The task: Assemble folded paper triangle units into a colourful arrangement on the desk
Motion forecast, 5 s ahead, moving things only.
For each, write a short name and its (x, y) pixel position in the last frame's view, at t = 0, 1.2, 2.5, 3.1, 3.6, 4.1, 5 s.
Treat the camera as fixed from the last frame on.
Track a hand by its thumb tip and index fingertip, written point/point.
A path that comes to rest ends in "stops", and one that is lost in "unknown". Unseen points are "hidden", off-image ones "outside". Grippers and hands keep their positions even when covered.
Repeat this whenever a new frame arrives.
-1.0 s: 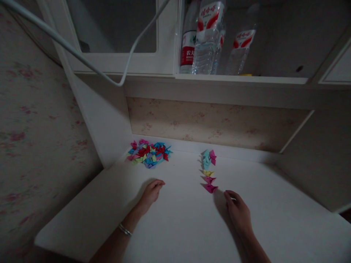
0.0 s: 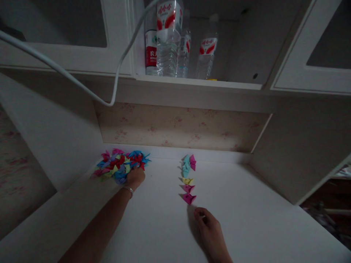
right hand: (195, 211)/(193, 213) (195, 213)/(194, 215) (201, 213)/(199, 208) (204, 208)/(203, 219) (205, 212)/(206, 215) (207, 212)/(207, 212) (204, 215)/(202, 214)

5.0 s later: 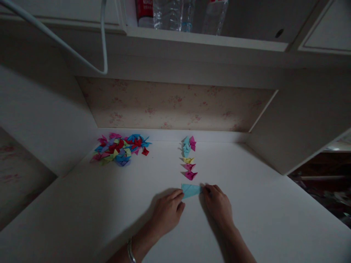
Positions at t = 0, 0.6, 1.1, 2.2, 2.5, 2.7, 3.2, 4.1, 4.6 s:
left hand: (183, 204)/(188, 196) (183, 204)/(188, 194) (183, 204)/(189, 197) (183, 204)/(189, 198) (183, 205)/(189, 198) (183, 204)/(189, 197) (183, 204)/(189, 197) (183, 204)/(188, 197) (168, 198)/(173, 193)

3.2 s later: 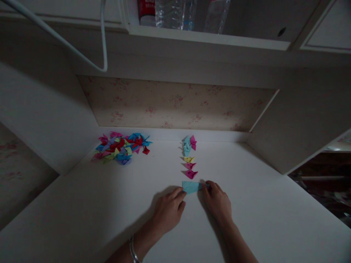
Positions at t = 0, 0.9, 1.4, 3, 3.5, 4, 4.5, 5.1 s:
blue paper crane: (135, 137) (135, 137) (135, 137) (130, 134) (129, 124) (150, 145) (152, 180) (151, 184)
left hand: (184, 203)/(189, 195) (183, 202)/(188, 195) (169, 196)/(173, 191) (144, 182)/(149, 185) (145, 181)/(149, 183) (145, 180)/(148, 182) (150, 185)/(152, 189) (150, 188)/(152, 190)
right hand: (205, 185)/(205, 183) (205, 184)/(205, 185) (207, 185)/(205, 185) (126, 142)/(127, 139) (134, 130)/(134, 130) (157, 143)/(157, 144) (158, 179)/(159, 179) (152, 187)/(154, 182)

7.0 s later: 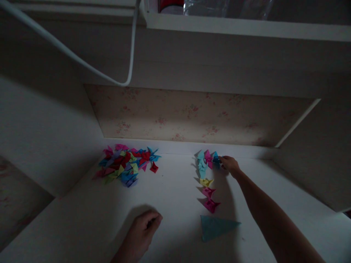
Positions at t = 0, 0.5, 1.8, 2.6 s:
left hand: (162, 216)/(161, 227) (161, 217)/(162, 226) (160, 218)/(163, 224) (119, 190)/(124, 186)
right hand: (219, 157)/(219, 162) (220, 158)/(223, 158) (223, 239)/(218, 237) (226, 235)/(219, 235)

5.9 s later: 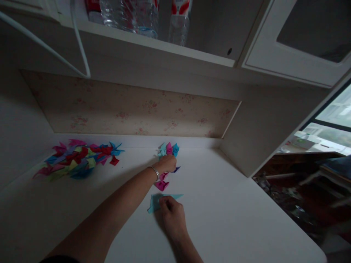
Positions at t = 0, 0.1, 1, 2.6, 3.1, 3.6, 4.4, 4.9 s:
blue paper crane: (82, 172) (82, 172) (82, 172) (82, 172) (82, 172) (74, 176) (179, 178) (174, 177)
right hand: (162, 198)/(159, 203) (162, 199)/(159, 203) (163, 198)/(159, 204) (92, 175)/(89, 175) (87, 188)/(87, 185) (79, 181)/(77, 187) (184, 185)/(184, 182) (183, 177)/(180, 176)

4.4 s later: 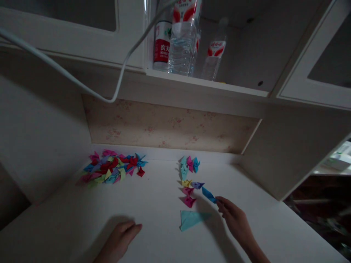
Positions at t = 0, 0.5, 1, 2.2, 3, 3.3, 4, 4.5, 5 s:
blue paper crane: (209, 195) (201, 194) stops
red paper crane: (141, 172) (141, 172) (141, 172) (141, 172) (145, 170) (157, 177) (198, 206) (202, 203) (200, 201)
right hand: (218, 203)/(215, 200) (212, 194)/(207, 192) (208, 194)/(204, 189) (155, 256)/(155, 260) (159, 247)/(162, 250) (160, 248)/(162, 250) (162, 251)/(159, 251) (164, 254)/(159, 258) (161, 253)/(155, 250)

